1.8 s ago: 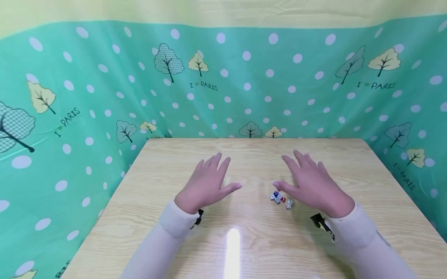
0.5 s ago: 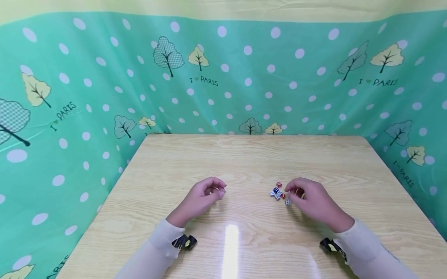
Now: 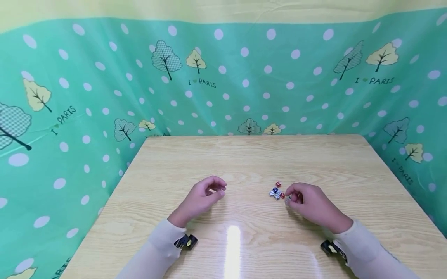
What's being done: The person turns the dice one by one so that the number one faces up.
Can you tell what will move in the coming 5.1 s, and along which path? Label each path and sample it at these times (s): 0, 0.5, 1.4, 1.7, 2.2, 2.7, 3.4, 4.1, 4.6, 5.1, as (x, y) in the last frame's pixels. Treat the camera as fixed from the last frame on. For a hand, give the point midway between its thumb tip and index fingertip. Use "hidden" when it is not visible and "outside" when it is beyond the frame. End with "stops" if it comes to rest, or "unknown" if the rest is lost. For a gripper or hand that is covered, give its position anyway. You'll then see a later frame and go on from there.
small white die: (287, 200) (288, 201) (284, 197) (283, 196) (281, 202) (270, 211) stops
left hand: (223, 191) (231, 188) (232, 185) (229, 184) (227, 188) (227, 195) (228, 199) stops
right hand: (286, 202) (286, 204) (282, 200) (280, 199) (280, 206) (270, 215) (269, 215) (268, 218) stops

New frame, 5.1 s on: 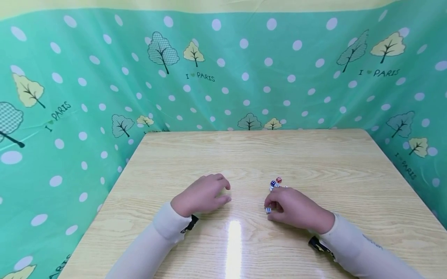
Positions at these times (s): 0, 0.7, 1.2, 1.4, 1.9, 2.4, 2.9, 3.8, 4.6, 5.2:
left hand: (227, 196) (224, 191) (228, 177) (224, 168) (225, 179) (230, 191) (227, 183) (217, 177) stops

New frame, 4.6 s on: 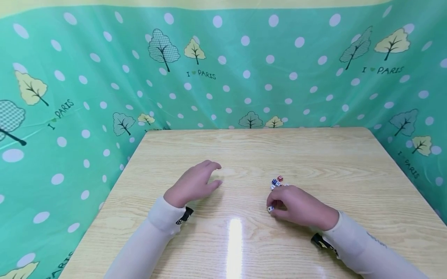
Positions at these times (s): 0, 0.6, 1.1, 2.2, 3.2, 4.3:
small white die: (270, 208) (270, 208) (271, 210) (251, 207) (251, 207) (234, 201)
left hand: (218, 177) (217, 176) (218, 179) (228, 193) (247, 211) (231, 205)
right hand: (269, 214) (269, 212) (270, 214) (273, 177) (286, 167) (286, 167)

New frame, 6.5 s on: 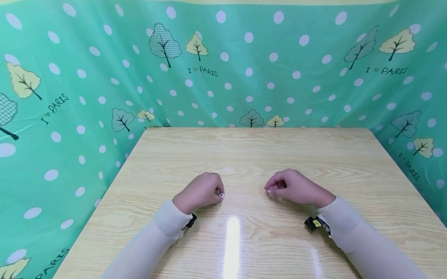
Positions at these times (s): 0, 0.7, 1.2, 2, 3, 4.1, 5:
translucent red die: (269, 191) (268, 203) (268, 203) (268, 202) (266, 207) (266, 206) (265, 203)
right hand: (267, 194) (266, 206) (267, 206) (267, 207) stops

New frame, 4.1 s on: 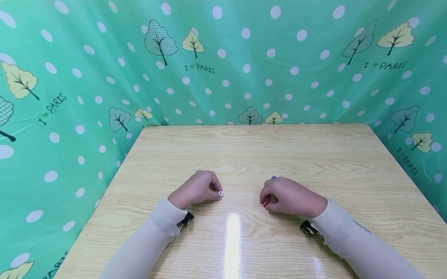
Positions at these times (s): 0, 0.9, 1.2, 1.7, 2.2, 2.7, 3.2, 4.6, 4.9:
small white die: (221, 194) (221, 193) (221, 193) (221, 193) (221, 193) (221, 193) (221, 193) (218, 190) (207, 182)

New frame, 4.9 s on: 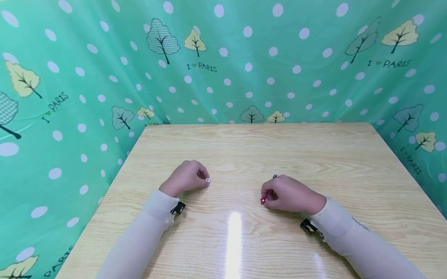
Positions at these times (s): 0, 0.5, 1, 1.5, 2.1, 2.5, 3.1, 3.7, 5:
small white die: (208, 180) (197, 171) (194, 170) (195, 172) (193, 168) stops
translucent red die: (263, 201) (262, 201) (262, 201) (255, 203) (251, 203) (251, 204) (251, 204) (251, 203) (228, 200)
left hand: (205, 184) (193, 175) (191, 173) (197, 176) (191, 170) (202, 176) (235, 201) (248, 208) (225, 205)
right hand: (263, 205) (263, 205) (263, 205) (255, 207) (251, 206) (255, 203) (275, 183) (283, 179) (283, 181)

